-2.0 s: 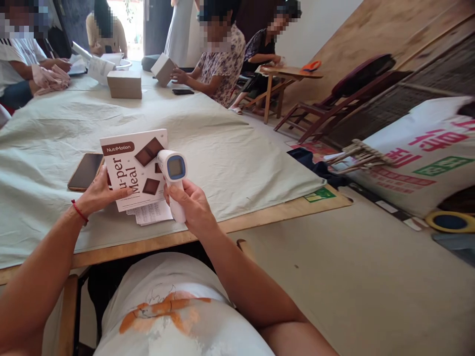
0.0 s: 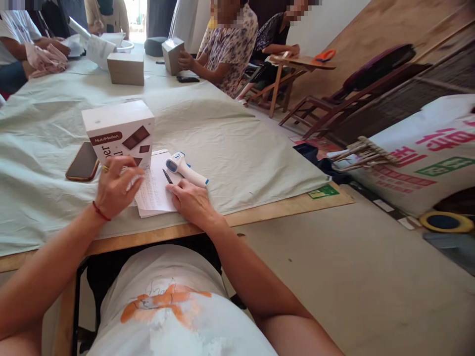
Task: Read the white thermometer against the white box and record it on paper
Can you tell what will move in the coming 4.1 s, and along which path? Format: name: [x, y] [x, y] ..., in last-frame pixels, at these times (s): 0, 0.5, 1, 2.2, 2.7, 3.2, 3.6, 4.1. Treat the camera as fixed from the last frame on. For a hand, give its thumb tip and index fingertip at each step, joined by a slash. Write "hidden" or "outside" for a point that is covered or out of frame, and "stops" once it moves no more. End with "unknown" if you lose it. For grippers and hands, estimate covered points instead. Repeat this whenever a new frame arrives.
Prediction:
black pen: [168, 179] [190, 185] [205, 210] [194, 214] stops
left hand: [142, 178]/[141, 170] [159, 212]/[166, 201] [160, 213]/[166, 202] [156, 213]/[164, 201] stops
right hand: [175, 193]/[165, 188] [176, 215]/[184, 171] [173, 202]/[175, 202] [167, 212]/[168, 215] stops

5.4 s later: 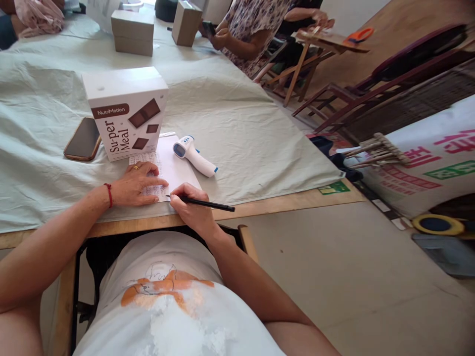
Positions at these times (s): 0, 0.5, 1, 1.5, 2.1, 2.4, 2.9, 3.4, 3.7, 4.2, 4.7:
white Super Meal box: [127, 115] [127, 115] [127, 115] [127, 115] [127, 115] [127, 115] [127, 114] [151, 138] [149, 137] [147, 132] [146, 133]
white and blue infrared thermometer: [194, 157] [194, 157] [194, 157] [194, 157] [194, 157] [194, 157] [194, 157] [194, 157] [191, 152] [207, 138] [179, 140]
black pen: [201, 203] [201, 202] [207, 204] [195, 186] [181, 179] [177, 175] [185, 184] stops
left hand: [158, 198]/[166, 187] [158, 199]/[166, 187] [157, 198]/[165, 187] [155, 198]/[163, 187] [154, 194]/[162, 184] [119, 142]/[83, 105] [126, 146]/[101, 122] [142, 165]/[128, 140] [142, 162]/[133, 145] [139, 152]/[133, 143] [140, 154]/[133, 143]
right hand: [174, 198]/[175, 201] [174, 198]/[175, 202] [177, 192]/[176, 195] [182, 175]/[172, 173] [171, 192]/[166, 173] [181, 186]/[170, 180] [163, 194]/[172, 180] [168, 189]/[173, 180] [188, 161]/[194, 148] [195, 140]/[184, 144] [162, 139]/[163, 151]

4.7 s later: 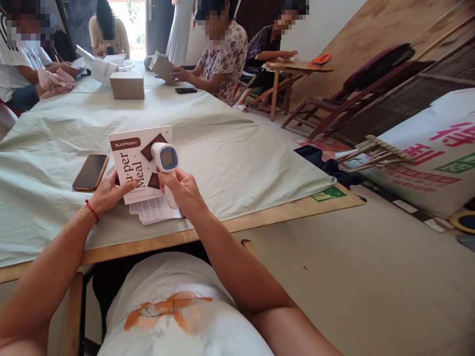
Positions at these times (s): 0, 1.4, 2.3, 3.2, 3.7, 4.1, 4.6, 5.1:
white Super Meal box: [143, 165] [143, 166] [143, 164] [139, 159] [137, 156] stops
white and blue infrared thermometer: [168, 170] [185, 178] [192, 175] [197, 182] stops
black pen: [180, 206] [180, 206] [180, 206] [176, 192] [184, 195] [192, 210] [199, 214] [191, 217]
right hand: [155, 170]/[158, 178] [171, 181]/[170, 183] [191, 187]/[191, 175] [179, 202]/[170, 188] [183, 205]/[173, 194] [187, 210]/[174, 195] [175, 215]/[171, 214] [171, 220]/[169, 221]

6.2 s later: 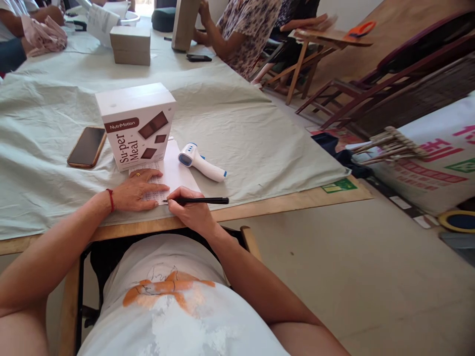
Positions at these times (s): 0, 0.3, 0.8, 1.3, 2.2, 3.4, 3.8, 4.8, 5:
white Super Meal box: [137, 128] [137, 128] [137, 128] [137, 128] [137, 128] [137, 128] [136, 128] [144, 147] [145, 147]
black pen: [196, 201] [198, 201] [199, 201] [197, 200] [199, 200] [182, 185] [187, 192] stops
left hand: [156, 202]/[168, 190] [156, 202]/[167, 191] [156, 202]/[168, 190] [156, 202]/[168, 191] [156, 202]/[168, 190] [138, 202]/[141, 189] [133, 160]/[118, 135] [138, 170]/[131, 152] [139, 168]/[131, 152]
right hand: [171, 202]/[169, 203] [172, 202]/[170, 203] [173, 202]/[171, 203] [172, 202]/[171, 203] [173, 202]/[173, 204] [169, 202]/[169, 182] [169, 202]/[169, 186] [193, 169]/[199, 156] [192, 164]/[196, 156]

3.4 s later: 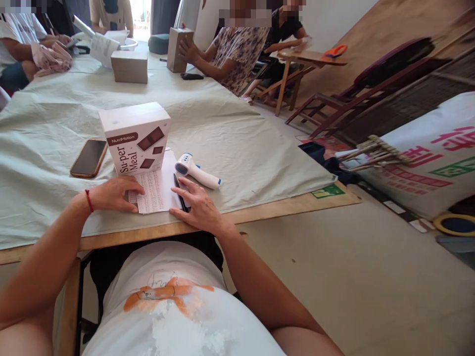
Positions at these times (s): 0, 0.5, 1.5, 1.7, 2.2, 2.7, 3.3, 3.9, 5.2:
white Super Meal box: [136, 139] [136, 141] [144, 158] [146, 158] [145, 156] [144, 155] [144, 156] [143, 154] [118, 130]
white and blue infrared thermometer: [197, 172] [197, 172] [193, 168] [193, 167] [171, 194] [170, 194] [169, 197] [214, 179] [197, 175]
left hand: [138, 209]/[142, 197] [134, 170]/[120, 147] [138, 179]/[131, 163] [139, 177]/[132, 162] [138, 172]/[131, 164] [138, 172]/[132, 163] [140, 174]/[133, 163] [137, 173]/[131, 163] [120, 159]/[84, 125]
right hand: [168, 209]/[168, 190] [169, 209]/[168, 194] [191, 177]/[196, 165] [190, 172]/[193, 166] [162, 199]/[164, 203] [160, 196]/[162, 200] [161, 199]/[161, 201] [204, 178]/[201, 184] [181, 190]/[169, 186]

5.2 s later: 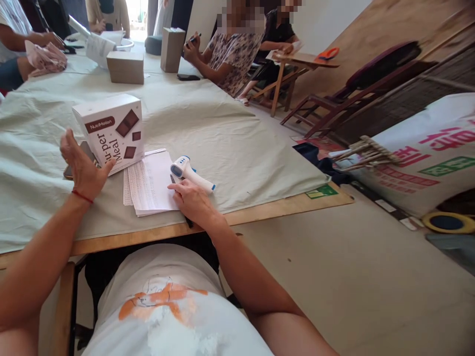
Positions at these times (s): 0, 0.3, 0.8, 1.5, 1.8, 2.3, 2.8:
black pen: [181, 200] [176, 201] [197, 206] [195, 213] stops
left hand: [115, 161]/[78, 127] [151, 197]/[156, 189] [155, 209]/[163, 202] stops
right hand: [177, 192]/[165, 188] [180, 195]/[169, 186] [166, 198]/[160, 196] [164, 214]/[163, 215] stops

